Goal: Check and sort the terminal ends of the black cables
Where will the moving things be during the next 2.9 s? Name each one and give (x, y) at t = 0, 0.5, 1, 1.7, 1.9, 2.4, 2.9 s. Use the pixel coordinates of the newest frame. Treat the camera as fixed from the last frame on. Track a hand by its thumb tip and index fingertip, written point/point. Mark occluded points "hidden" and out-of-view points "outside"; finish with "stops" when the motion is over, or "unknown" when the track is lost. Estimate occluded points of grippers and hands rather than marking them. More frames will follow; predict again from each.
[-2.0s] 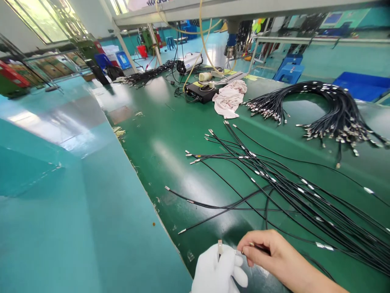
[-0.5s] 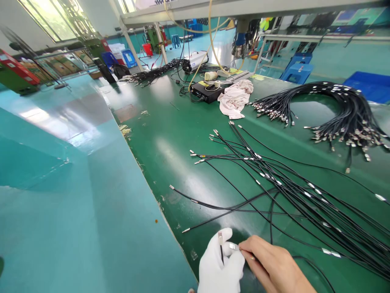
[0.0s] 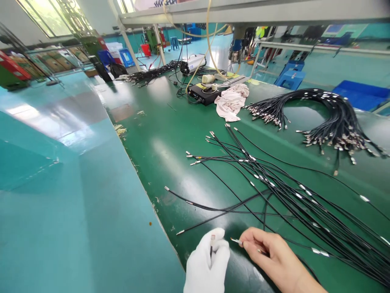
black cable with metal terminals: (238, 243) (238, 246) (236, 249) (238, 257) (238, 257) (237, 254) (236, 264)
left hand: (226, 244)/(218, 234) (230, 242)/(234, 248) (232, 244)/(232, 246) (232, 246)/(230, 249) (233, 245)/(230, 247) (224, 241)/(233, 259) (229, 250)/(233, 271)
right hand: (242, 240)/(246, 255) (242, 248)/(241, 255) (247, 253)/(243, 264) (246, 259)/(240, 265) (247, 258)/(245, 270) (246, 256)/(245, 270) (245, 262)/(254, 276)

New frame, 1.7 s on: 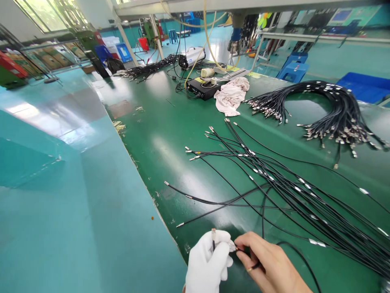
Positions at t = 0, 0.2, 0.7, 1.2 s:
left hand: (229, 237)/(228, 240) (230, 237)/(227, 239) (221, 232)/(230, 250) (226, 241)/(230, 261)
right hand: (242, 249)/(237, 255) (244, 249)/(242, 260) (243, 246)/(242, 260) (241, 252)/(250, 265)

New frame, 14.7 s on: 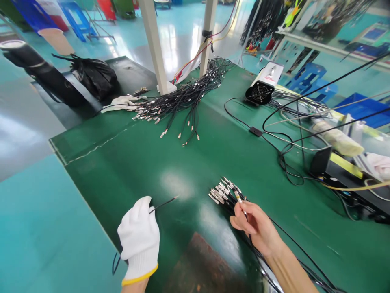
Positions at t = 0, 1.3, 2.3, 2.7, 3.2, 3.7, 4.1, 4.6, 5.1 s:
black cable with white label: hidden hidden (271, 222) (261, 209) (255, 222) (252, 220) (253, 219) (249, 221) (245, 221)
right hand: (238, 203)/(240, 222) (241, 220)/(239, 207) (244, 190)/(241, 191) (250, 191)/(245, 195) (245, 214)/(237, 218) (242, 210)/(234, 213) (243, 209)/(240, 217) (238, 215)/(241, 223) (241, 216)/(240, 224)

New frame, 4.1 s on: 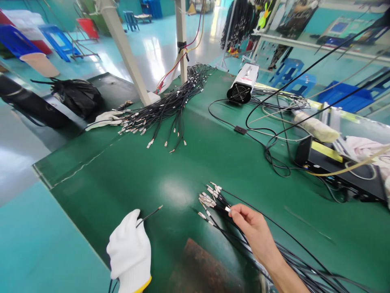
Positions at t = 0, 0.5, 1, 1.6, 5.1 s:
black cable with metal terminals: (146, 217) (145, 218) (145, 219) (145, 219) outside
bunch of black cables: (280, 260) (280, 260) (280, 260) (280, 260) (323, 288)
left hand: (137, 221)/(137, 212) (137, 223)/(136, 213) (134, 224)/(136, 214) (135, 223)/(135, 214) outside
right hand: (230, 209)/(229, 218) (226, 216)/(231, 224) (229, 216)/(230, 225) (229, 211)/(228, 219) (321, 267)/(314, 269)

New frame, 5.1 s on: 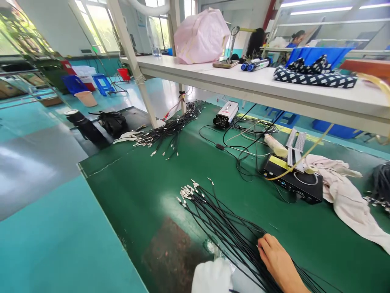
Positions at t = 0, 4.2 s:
bunch of black cables: (241, 240) (218, 219)
left hand: (222, 275)/(229, 269) (227, 227)/(224, 216)
right hand: (259, 244)/(258, 249) (214, 194)/(213, 193)

